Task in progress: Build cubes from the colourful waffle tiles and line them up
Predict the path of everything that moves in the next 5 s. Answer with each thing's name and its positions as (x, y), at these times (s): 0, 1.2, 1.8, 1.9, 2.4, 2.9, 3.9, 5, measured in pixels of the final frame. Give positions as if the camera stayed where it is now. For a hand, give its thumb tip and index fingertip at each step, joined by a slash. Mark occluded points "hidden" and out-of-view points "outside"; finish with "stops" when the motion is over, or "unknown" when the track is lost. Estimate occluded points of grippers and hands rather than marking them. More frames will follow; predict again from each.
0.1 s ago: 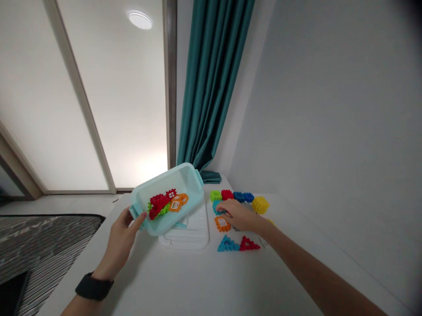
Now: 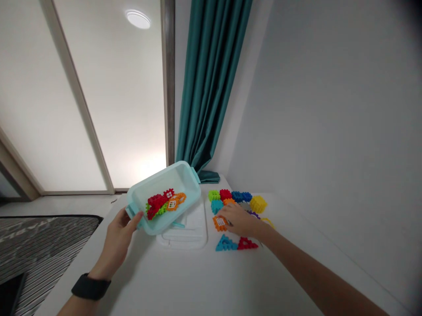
small stack of orange window tiles: (220, 223) (172, 211) (172, 211) (172, 211) hidden hidden hidden hidden
light blue triangle tiles: (226, 244) (226, 244) (200, 218) (185, 196) (168, 208) (168, 208) (168, 208) hidden
stack of teal gear tiles: (216, 206) (216, 206) (216, 206) (216, 206) (216, 207) (215, 211) (168, 190) (168, 190)
teal gear tile: hidden hidden hidden hidden hidden hidden (215, 212) (151, 215)
right hand: (223, 224)/(217, 219) (205, 220)/(198, 213) (201, 224)/(192, 219) (188, 207)/(181, 195) (217, 214)/(213, 203) (219, 221)/(213, 210) (219, 216)/(215, 214) (233, 226)/(225, 210)

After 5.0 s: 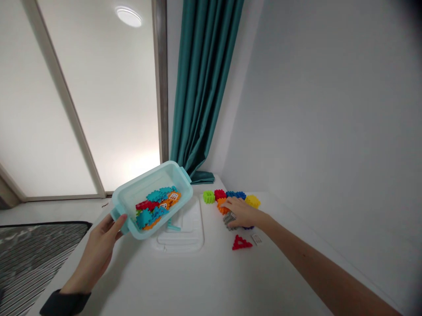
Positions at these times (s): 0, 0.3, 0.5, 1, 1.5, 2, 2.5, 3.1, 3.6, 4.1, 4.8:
mint plastic storage box: (152, 199) (151, 200) (151, 201) (155, 201) (154, 200) (153, 201) (153, 202) (154, 201) (153, 200) (157, 200) (144, 203)
stack of grey window tiles: (229, 220) (231, 220) (229, 223) (217, 219) (124, 219) stops
stack of orange square tiles: (223, 206) (223, 206) (223, 206) (223, 206) (214, 207) (209, 207) (208, 214) (192, 196) (134, 198) stops
orange square tile: hidden hidden hidden hidden hidden hidden hidden (198, 221) outside (141, 291) (146, 210)
right hand: (228, 226)/(220, 210) (229, 228)/(220, 211) (232, 236)/(222, 219) (218, 229)/(211, 216) (163, 191)/(163, 181) (213, 213)/(209, 203) (213, 220)/(208, 210) (193, 190)/(185, 198) (153, 220)/(149, 213) outside/(134, 312) (187, 201)/(184, 192)

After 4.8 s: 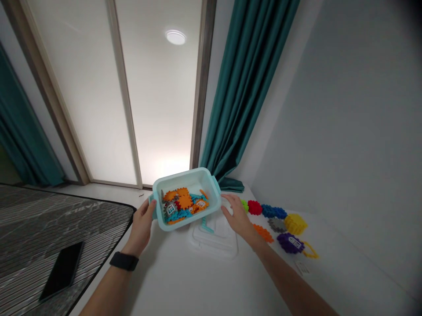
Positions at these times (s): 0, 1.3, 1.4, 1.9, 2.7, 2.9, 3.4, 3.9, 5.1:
stack of lime green gear tiles: (245, 205) (240, 206) (240, 206) (242, 211) (206, 196) stops
stack of red waffle tiles: (255, 207) (255, 207) (255, 207) (255, 207) (255, 207) (255, 207) (252, 207) (243, 211) (201, 207)
left hand: (159, 201)/(161, 196) (193, 226)/(199, 223) (193, 226)/(199, 223) (193, 228)/(199, 224) stops
right hand: (222, 205)/(220, 196) (237, 208)/(234, 200) (236, 206)/(234, 200) (242, 224)/(233, 210) (242, 197)/(234, 190) (264, 217)/(254, 206) (255, 215)/(247, 206) (245, 225)/(235, 210) outside/(217, 283)

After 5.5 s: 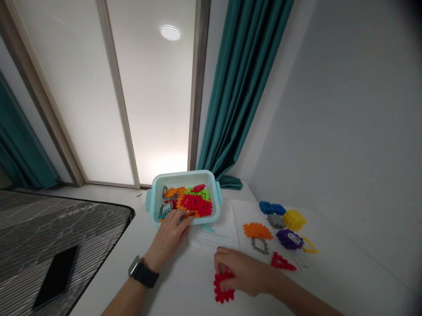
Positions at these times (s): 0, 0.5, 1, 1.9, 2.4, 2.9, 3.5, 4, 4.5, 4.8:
red window tile: (224, 286) (195, 187) (195, 187) (195, 187) (195, 187) (195, 187) (195, 187) (195, 187) hidden hidden
bunch of orange tiles with grey window: (258, 234) (258, 234) (253, 232) (251, 226) (256, 221) (246, 200) (195, 209) stops
orange square tile: hidden hidden hidden hidden hidden (237, 235) (237, 235) (221, 230) (201, 192) (201, 192)
right hand: (225, 295)/(219, 279) (212, 199)/(207, 194) (253, 253)/(247, 225) (252, 232)/(246, 225) (258, 225)/(253, 222) (245, 200)/(243, 197) (225, 201)/(219, 194) (222, 235)/(220, 236) (221, 198)/(216, 187) (267, 235)/(257, 232)

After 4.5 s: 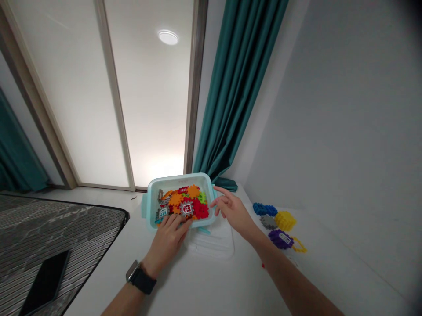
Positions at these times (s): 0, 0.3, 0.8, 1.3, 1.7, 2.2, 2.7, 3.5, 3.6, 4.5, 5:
red triangle tiles: (274, 262) (274, 262) (262, 259) (212, 211) (202, 205) hidden hidden hidden hidden hidden hidden
stack of purple window tiles: (281, 240) (281, 240) (281, 240) (281, 240) (281, 240) (281, 238) (242, 221) (177, 203) stops
stack of yellow square tiles: (285, 220) (285, 220) (285, 220) (285, 220) (285, 220) (285, 220) (285, 220) (285, 220) (285, 220) (286, 225) (265, 219)
left hand: (185, 227)/(193, 223) (187, 229)/(194, 224) (193, 235)/(200, 229) stops
right hand: (215, 199)/(211, 189) (259, 235)/(250, 232) (267, 265)/(256, 255) (212, 213)/(209, 204) (248, 234)/(242, 224) (278, 244)/(281, 236) (236, 230)/(244, 220) (228, 218)/(222, 217) (246, 228)/(240, 226) (285, 228)/(286, 221) (262, 226)/(265, 216)

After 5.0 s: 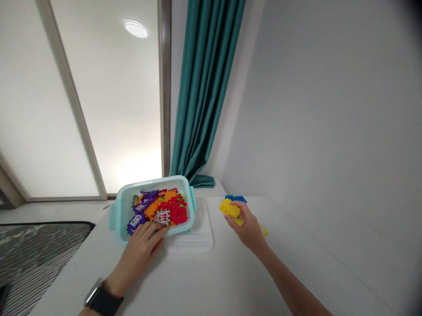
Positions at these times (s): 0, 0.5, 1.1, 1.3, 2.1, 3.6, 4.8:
stack of yellow square tiles: (229, 209) (165, 192) (160, 194) stops
bunch of blue gear tiles: (236, 198) (236, 198) (236, 198) (236, 198) (236, 198) (224, 218) (218, 196)
stack of grey gear tiles: (236, 211) (236, 211) (236, 211) (236, 211) (236, 211) (227, 242) (218, 233)
left hand: (160, 236)/(169, 231) (159, 236)/(168, 230) (159, 235)/(168, 229) (155, 232)/(164, 224) (157, 231)/(161, 221) (159, 232)/(163, 226) (158, 232)/(163, 226)
right hand: (227, 216)/(230, 206) (168, 193)/(165, 185) (163, 211)/(154, 202) (165, 208)/(155, 194) (208, 232)/(198, 222) (218, 228)/(217, 217) (219, 182)/(221, 192)

